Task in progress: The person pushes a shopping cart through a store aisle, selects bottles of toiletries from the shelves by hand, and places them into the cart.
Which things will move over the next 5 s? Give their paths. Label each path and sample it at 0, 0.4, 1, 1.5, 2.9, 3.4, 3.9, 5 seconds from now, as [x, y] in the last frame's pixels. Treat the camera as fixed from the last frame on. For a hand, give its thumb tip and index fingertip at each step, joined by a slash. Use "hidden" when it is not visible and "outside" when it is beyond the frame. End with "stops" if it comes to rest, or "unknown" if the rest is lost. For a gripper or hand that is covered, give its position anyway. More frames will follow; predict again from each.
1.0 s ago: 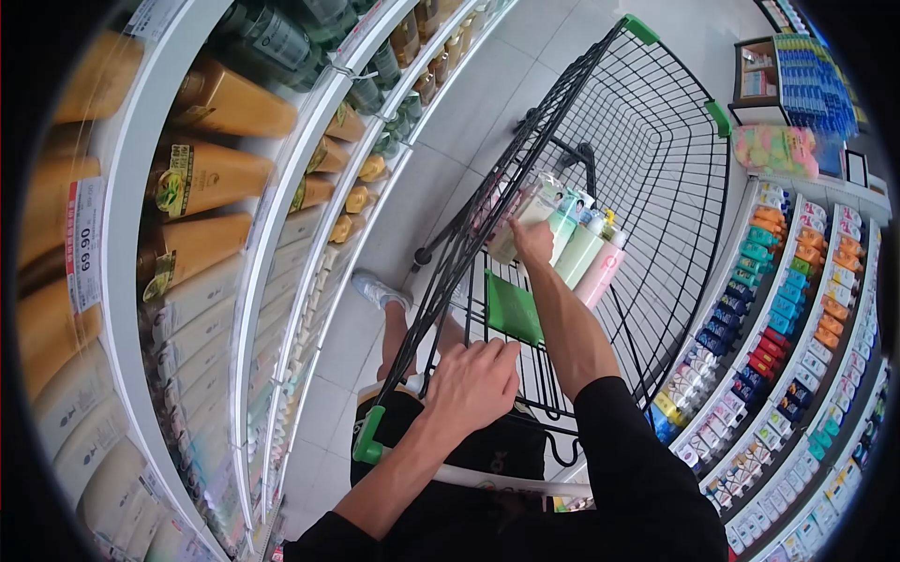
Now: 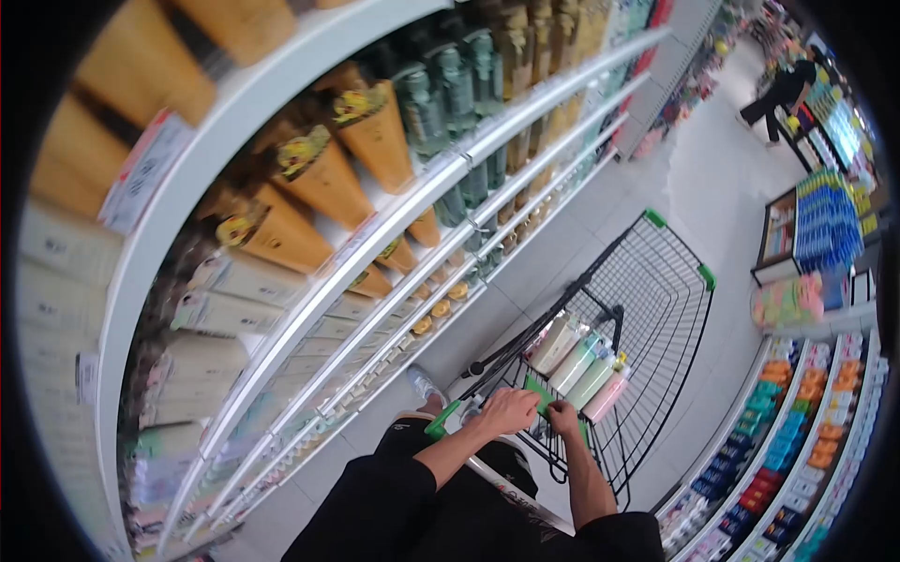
black wire shopping cart with green corners: [605, 351] [608, 346] [623, 341] [632, 300] [655, 197] [666, 176] [673, 169] [681, 161]
left hand: [532, 406]/[532, 404] [518, 400]/[517, 391] [522, 362]/[521, 355] [544, 319]/[538, 313] [587, 223]/[582, 220] [602, 204]/[599, 200] [596, 133]/[590, 119] [564, 43]/[544, 23]
right hand: [548, 408]/[550, 406] [552, 415]/[557, 411] [582, 392]/[579, 391] [606, 350]/[601, 349] [640, 260]/[636, 262] [648, 235]/[644, 236] [664, 224]/[660, 225] [674, 209]/[671, 213]

